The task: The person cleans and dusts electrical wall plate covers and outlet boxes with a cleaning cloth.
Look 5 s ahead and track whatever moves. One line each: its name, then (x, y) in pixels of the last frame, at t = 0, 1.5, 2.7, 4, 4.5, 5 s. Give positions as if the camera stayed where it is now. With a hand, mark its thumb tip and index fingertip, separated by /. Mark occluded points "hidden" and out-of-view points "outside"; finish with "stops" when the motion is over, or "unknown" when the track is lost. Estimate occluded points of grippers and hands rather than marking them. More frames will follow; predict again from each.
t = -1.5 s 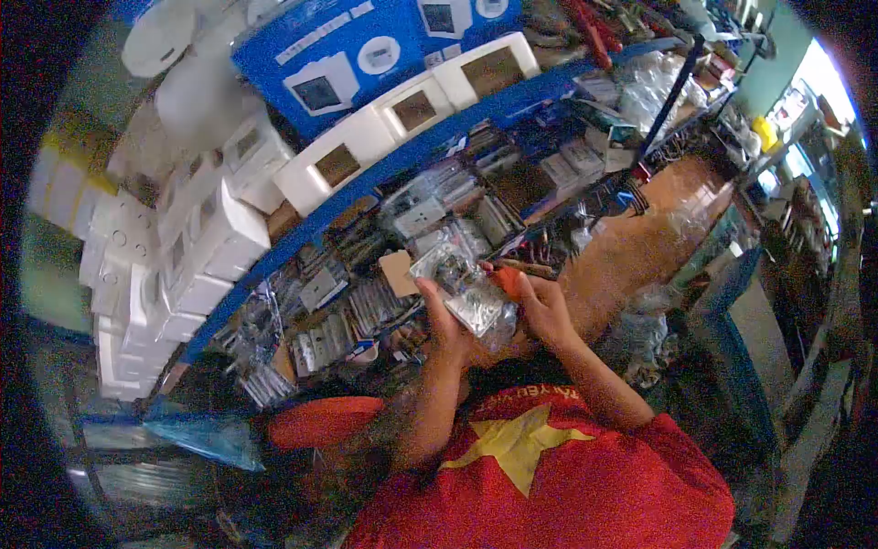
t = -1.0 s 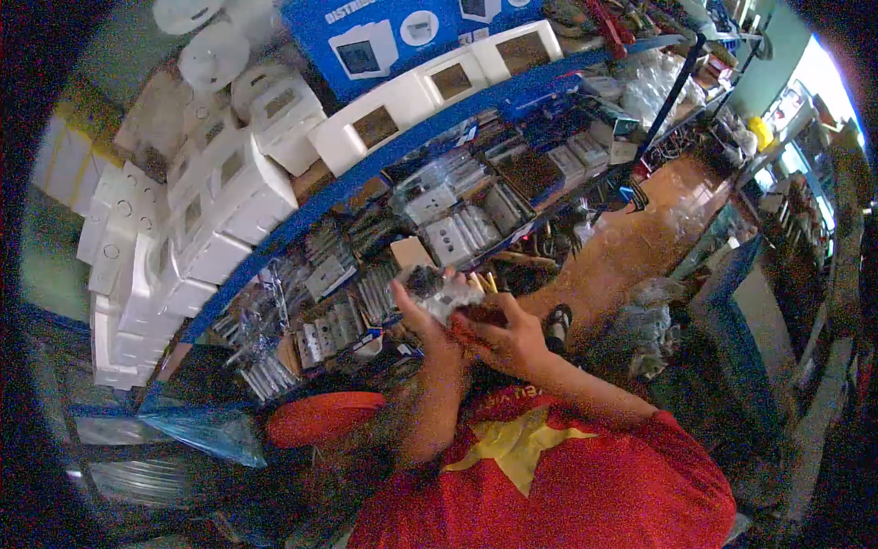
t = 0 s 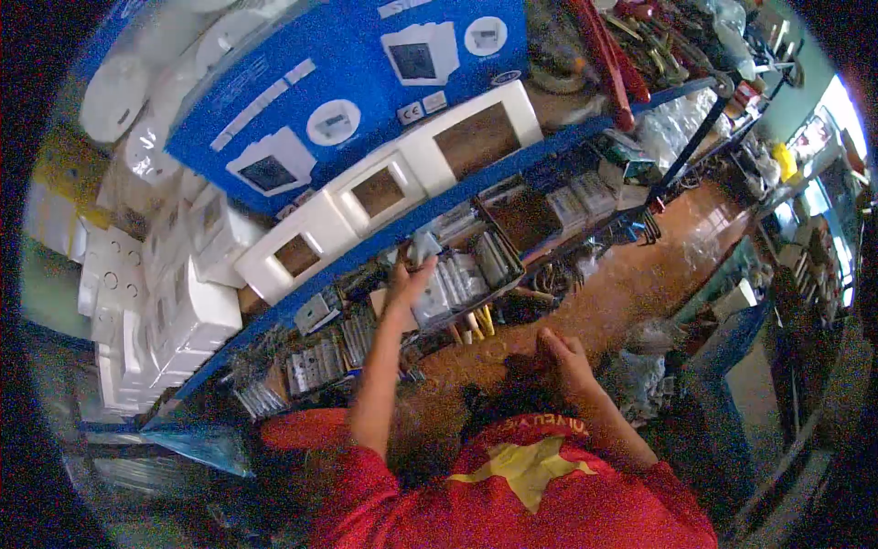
red cleaning cloth: (528, 373) (620, 309) (576, 318) (381, 427) (322, 460) (368, 450)
plastic-wrapped white outlet plate: hidden hidden (423, 353) (396, 436) (360, 379) (327, 425)
left hand: (430, 261)/(413, 247) (502, 209)/(498, 189) (387, 344)/(427, 311) (351, 407)/(374, 384) (329, 391)/(355, 371) (300, 446)/(316, 399)
right hand: (545, 333)/(538, 351) (632, 292)/(622, 306) (617, 321)/(630, 269) (407, 431)/(389, 416) (353, 460)/(327, 439) (378, 453)/(366, 423)

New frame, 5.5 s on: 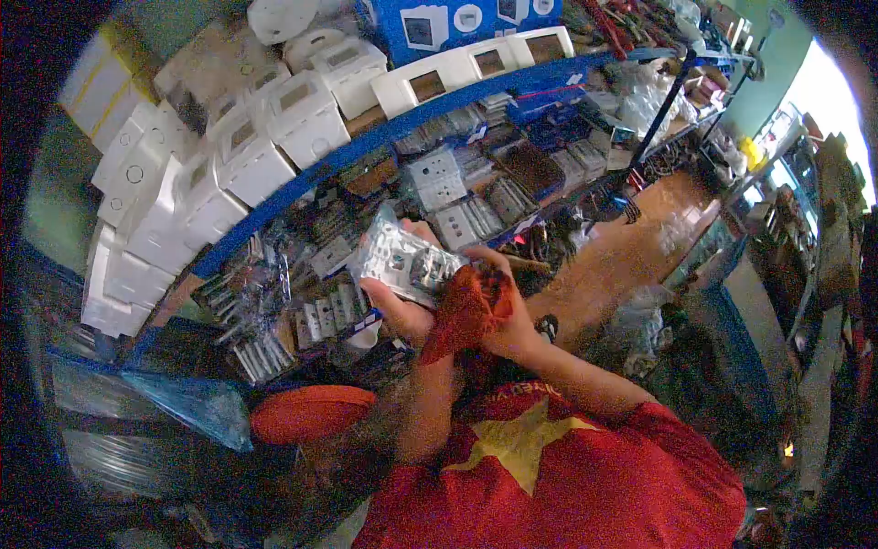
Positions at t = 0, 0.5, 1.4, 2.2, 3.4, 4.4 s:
red cleaning cloth: (469, 310) (481, 314) (534, 297) (503, 293) (490, 304) (502, 335)
plastic-wrapped white outlet plate: (409, 265) (422, 268) (457, 288) (474, 343) (464, 272) (459, 276)
left hand: (355, 290)/(377, 233) (366, 283)/(403, 234) (400, 267)/(465, 244) (428, 264)/(491, 258) (436, 272)/(489, 260) (432, 288)/(461, 254)
right hand: (459, 305)/(481, 252) (469, 348)/(469, 253) (534, 317)/(510, 269) (504, 269)/(496, 234) (495, 315)/(489, 264) (504, 311)/(496, 267)

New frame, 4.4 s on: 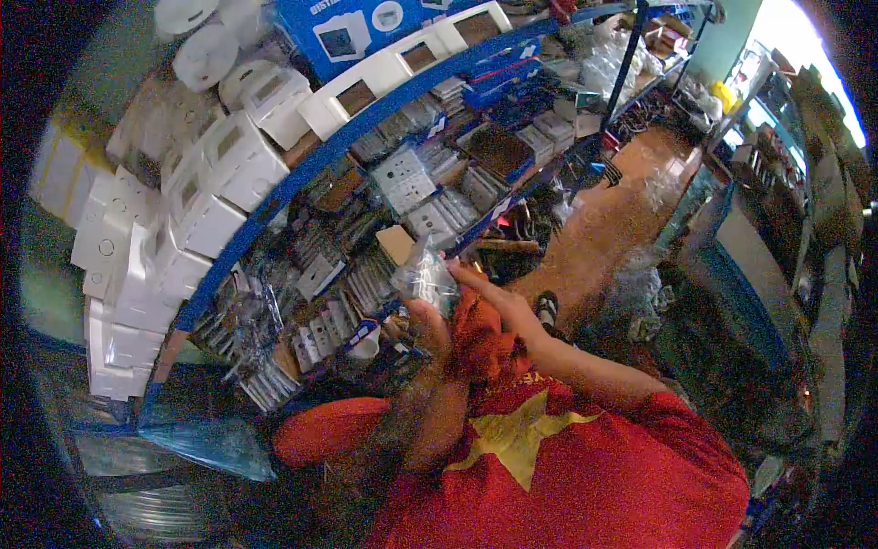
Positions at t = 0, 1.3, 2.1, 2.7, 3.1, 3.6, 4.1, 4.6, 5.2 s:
red cleaning cloth: (480, 336) (513, 304) (522, 247) (511, 299) (512, 283) (511, 285) (498, 304) (490, 278) (465, 268)
plastic-wrapped white outlet plate: (428, 283) (454, 280) (515, 315) (510, 351) (485, 317) (454, 274) (459, 259) (445, 271) (429, 240)
left hand: (401, 301)/(428, 259) (416, 267)/(465, 249) (527, 322)/(505, 284) (525, 327)/(520, 292) (522, 332)/(516, 299) (439, 297)/(457, 279) (461, 280)/(444, 262) (383, 273)/(440, 234) (412, 247)/(463, 234)
right hand: (479, 312)/(462, 268) (496, 308)/(508, 234) (544, 229)/(534, 219) (514, 266)/(510, 248) (518, 240)/(519, 234) (512, 269)/(506, 228) (491, 315)/(486, 271) (464, 284)/(463, 240) (474, 306)/(447, 260)

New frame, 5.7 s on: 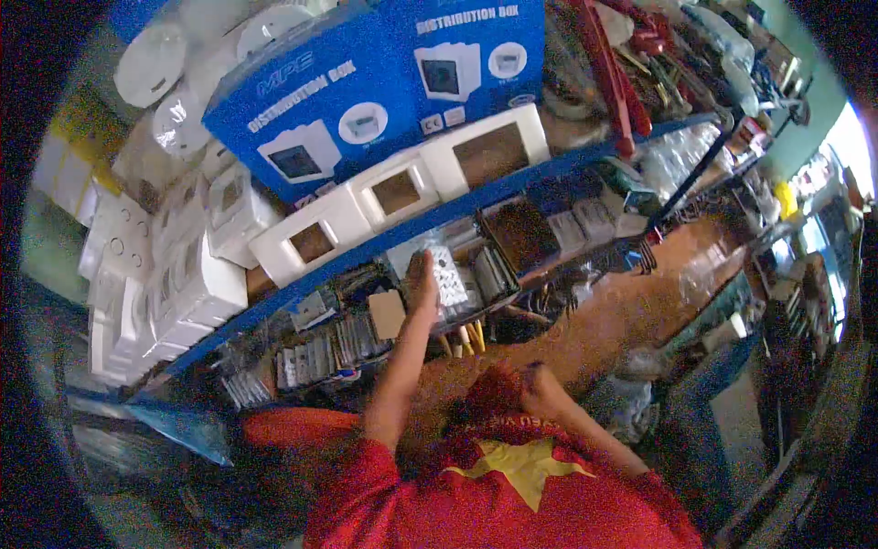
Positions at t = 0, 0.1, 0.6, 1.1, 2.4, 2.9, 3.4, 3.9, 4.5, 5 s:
red cleaning cloth: (495, 391) (530, 364) (605, 328) (622, 314) (603, 265) (494, 357) (406, 448) (406, 463) (383, 467) (384, 482)
plastic-wrapped white outlet plate: (447, 279) (447, 255) hidden hidden hidden hidden hidden hidden hidden hidden
plastic-wrapped white outlet plate: hidden hidden hidden hidden (538, 230) (448, 306) (370, 408) (357, 434) (321, 449) (328, 448)
left hand: (426, 252)/(423, 251) (439, 230)/(427, 229) (465, 218)/(449, 209) (492, 233)/(484, 217) (515, 216)/(539, 206) (405, 307)/(448, 290) (304, 389)/(311, 385) (310, 436)/(308, 424) (298, 467)/(321, 416) (271, 439)/(315, 415)
right hand: (509, 391)/(497, 376) (546, 361)/(533, 348) (617, 321)/(605, 319) (629, 308)/(617, 306) (608, 265)/(619, 245) (494, 353)/(515, 305) (409, 437)/(402, 417) (395, 461)/(399, 426) (367, 463)/(370, 440) (381, 479)/(369, 452)

